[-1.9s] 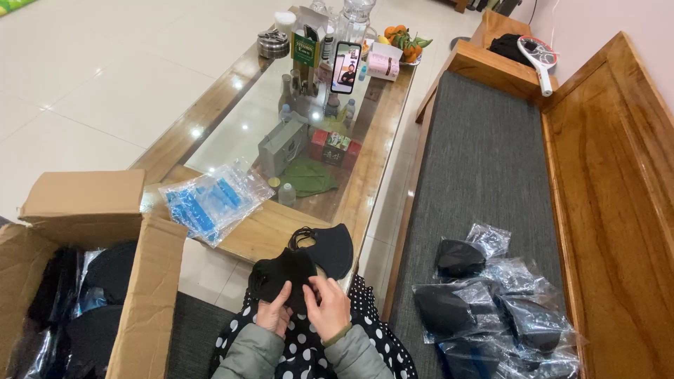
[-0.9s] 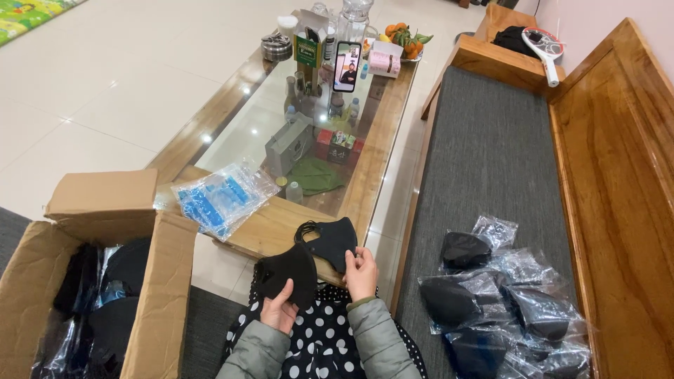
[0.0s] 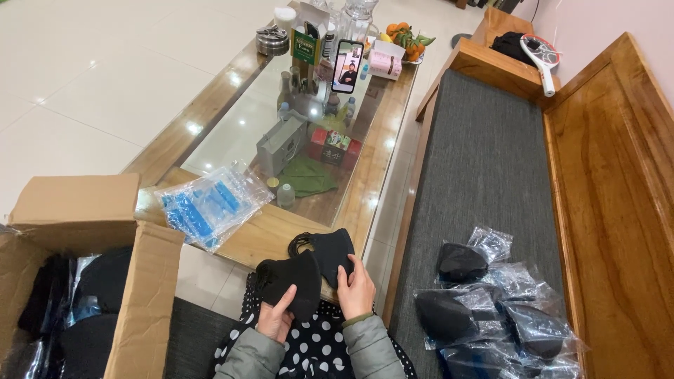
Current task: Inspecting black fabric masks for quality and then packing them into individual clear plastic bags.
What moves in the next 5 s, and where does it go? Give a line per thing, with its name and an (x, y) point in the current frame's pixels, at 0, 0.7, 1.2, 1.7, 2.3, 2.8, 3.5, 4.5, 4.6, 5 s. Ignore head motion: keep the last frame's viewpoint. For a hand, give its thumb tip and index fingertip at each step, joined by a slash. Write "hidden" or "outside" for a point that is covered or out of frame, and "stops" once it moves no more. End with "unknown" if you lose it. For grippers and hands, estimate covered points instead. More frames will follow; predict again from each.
stack of black fabric masks: (292, 283) (290, 284) (289, 292) (276, 285) (276, 281) (280, 282) (284, 282) (285, 292) (283, 291) (272, 283)
black fabric mask: (292, 283) (290, 284) (291, 292) (287, 280) (331, 255) stops
black fabric mask: hidden hidden hidden hidden (276, 281) (280, 282) (284, 282) (288, 291) (286, 289) (283, 279)
left hand: (294, 289)/(289, 272) (293, 291)/(287, 273) (300, 296)/(293, 278) (287, 288)/(282, 274) (279, 291)/(275, 275) (284, 291)/(278, 274) (285, 291)/(278, 273) (299, 298)/(289, 278) (295, 296)/(287, 277) (289, 295)/(281, 275)
right hand: (342, 267)/(348, 256) (342, 270)/(345, 256) (316, 274)/(312, 265) (303, 295)/(305, 288) (342, 267)/(351, 257) (339, 268)/(350, 250) (339, 266)/(343, 251) (308, 274)/(310, 271) (306, 279)/(308, 273) (307, 287)/(307, 282)

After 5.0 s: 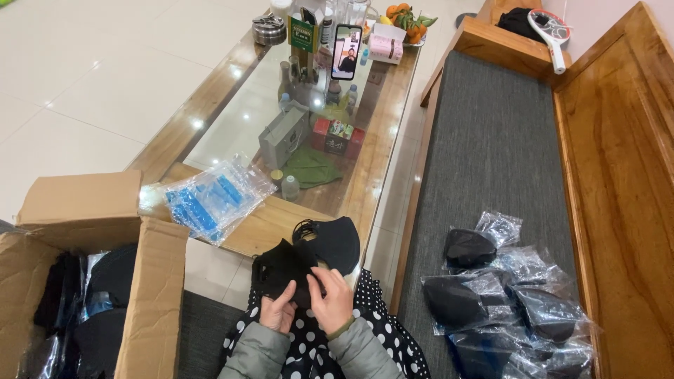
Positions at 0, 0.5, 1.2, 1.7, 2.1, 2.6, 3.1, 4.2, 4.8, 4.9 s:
stack of black fabric masks: (277, 273) (282, 270) (284, 272) (286, 271) (288, 273) (290, 280) (288, 280) (281, 272) stops
black fabric mask: (286, 268) (332, 238) (333, 239) (334, 240) (333, 239) (336, 237) (336, 237) hidden hidden hidden
black fabric mask: hidden (282, 270) (284, 272) (286, 271) (288, 273) (290, 281) (291, 277) (333, 241) stops
right hand: (310, 276)/(310, 270) (345, 254)/(350, 249) (343, 255)/(347, 240) (343, 254)/(346, 240) (344, 254)/(347, 240) (309, 263)/(311, 242) (310, 270)/(314, 254) (350, 255)/(354, 246) (342, 257)/(343, 247) (341, 257)/(343, 247)

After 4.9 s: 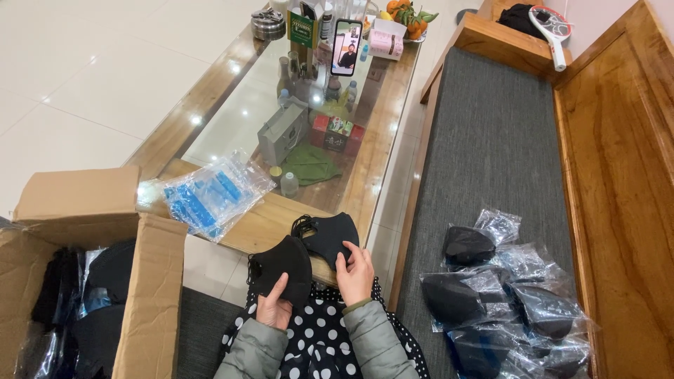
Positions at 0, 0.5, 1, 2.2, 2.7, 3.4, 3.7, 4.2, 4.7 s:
black fabric mask: (283, 270) (285, 269) (290, 279) (288, 265) (333, 239) (331, 238) (332, 237) (332, 236) (339, 231)
black fabric mask: hidden hidden hidden hidden (277, 270) (281, 272) (283, 272) (286, 271) (288, 278)
left hand: (285, 278)/(276, 259) (288, 277)/(278, 259) (305, 287)/(295, 264) (288, 278)/(282, 261) (279, 277)/(275, 263) (284, 276)/(277, 260) (286, 278)/(280, 264) (291, 278)/(280, 260) (305, 285)/(295, 263)
right hand: (341, 254)/(342, 244) (344, 253)/(345, 241) (311, 260)/(310, 243) (306, 278)/(304, 275) (347, 254)/(348, 254) (343, 255)/(345, 243) (344, 255)/(346, 242) (345, 254)/(346, 241) (310, 260)/(310, 242)

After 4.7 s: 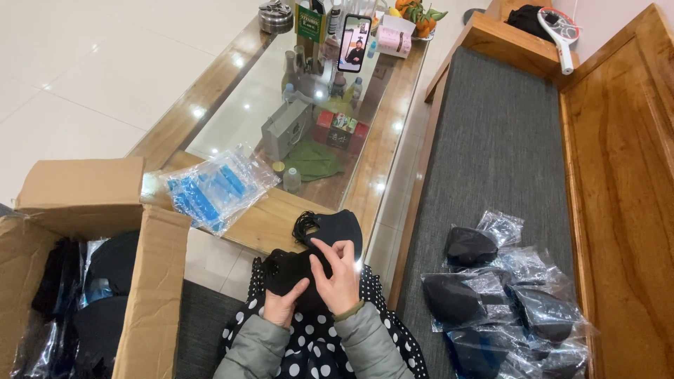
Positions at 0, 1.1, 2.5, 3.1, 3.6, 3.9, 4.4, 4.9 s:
stack of black fabric masks: (291, 274) (280, 265) (284, 264) (293, 266) (290, 270) (282, 267) (276, 273) (280, 264)
black fabric mask: (291, 274) (322, 239) (335, 234) (342, 230) (342, 230) (342, 230) (342, 230) hidden
black fabric mask: hidden (280, 265) (285, 264) (293, 267) (292, 271) (291, 264) (311, 248) (337, 232)
left hand: (307, 281)/(297, 258) (284, 274)/(276, 257) (289, 274)/(276, 255) (301, 279)/(292, 257) (305, 278)/(298, 258) (297, 275)/(292, 258) (286, 278)/(277, 258) (285, 272)/(280, 256)
right hand: (313, 256)/(314, 238) (335, 254)/(337, 252) (347, 246)/(350, 233) (327, 247)/(331, 227) (314, 253)/(312, 246) (308, 267)/(311, 264) (327, 259)/(326, 253) (350, 246)/(359, 231)

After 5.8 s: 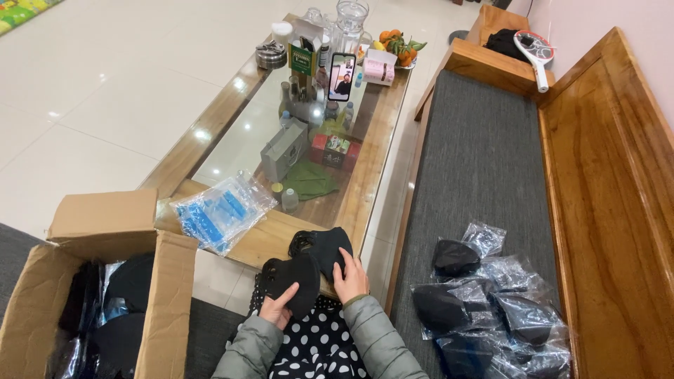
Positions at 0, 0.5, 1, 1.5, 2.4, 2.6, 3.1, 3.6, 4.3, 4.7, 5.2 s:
black fabric mask: (292, 281) (295, 284) (291, 281) (290, 279) (328, 249) stops
black fabric mask: hidden hidden hidden hidden (280, 279) (282, 280) (284, 281) (284, 281) (291, 284) (293, 286) (292, 276)
left hand: (296, 286)/(296, 275) (300, 289)/(297, 273) (303, 291)/(300, 277) (299, 288)/(297, 274) (284, 284)/(282, 271) (286, 285)/(283, 271) (289, 286)/(288, 274) (289, 286)/(281, 269) (298, 288)/(294, 273) (301, 291)/(296, 274) (295, 286)/(289, 271)
right hand: (336, 263)/(339, 248) (318, 259)/(319, 246) (309, 270)/(306, 260) (306, 280)/(307, 274) (341, 260)/(348, 252) (338, 263)/(350, 245) (337, 262)/(341, 249) (337, 262)/(341, 249) (315, 262)/(315, 252) (310, 269)/(309, 263) (305, 287)/(309, 279)

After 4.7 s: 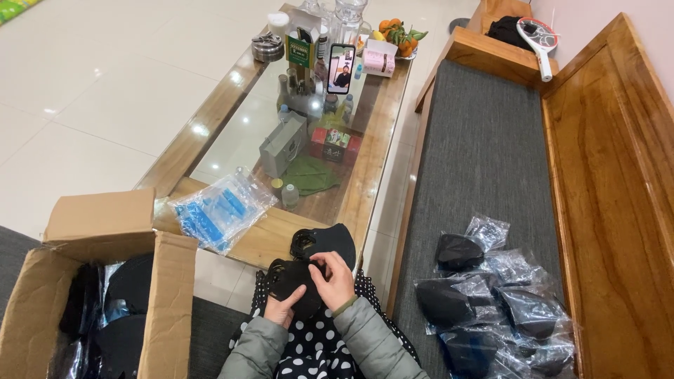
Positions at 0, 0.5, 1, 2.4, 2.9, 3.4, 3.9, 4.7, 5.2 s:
stack of black fabric masks: (294, 284) (283, 277) (278, 275) (285, 277) (288, 277) (290, 282) (284, 278) stops
black fabric mask: (295, 283) (294, 273) (330, 244) (330, 245) (330, 246) (332, 245) (332, 245) hidden hidden
black fabric mask: hidden hidden (278, 275) (285, 277) (288, 277) (293, 281) (292, 275) (329, 247) (330, 247)
left hand: (303, 287)/(298, 270) (297, 282)/(291, 267) (283, 280)/(279, 267) (289, 281)/(284, 266) (294, 282)/(286, 266) (302, 287)/(296, 270) (296, 282)/(293, 269) (284, 281)/(282, 270) (287, 283)/(281, 267)
right hand: (312, 266)/(310, 259) (307, 284)/(311, 275) (340, 255)/(351, 245) (340, 259)/(342, 240) (339, 256)/(344, 238) (313, 265)/(308, 260) (304, 288)/(308, 275) (340, 256)/(349, 243) (341, 257)/(343, 241)

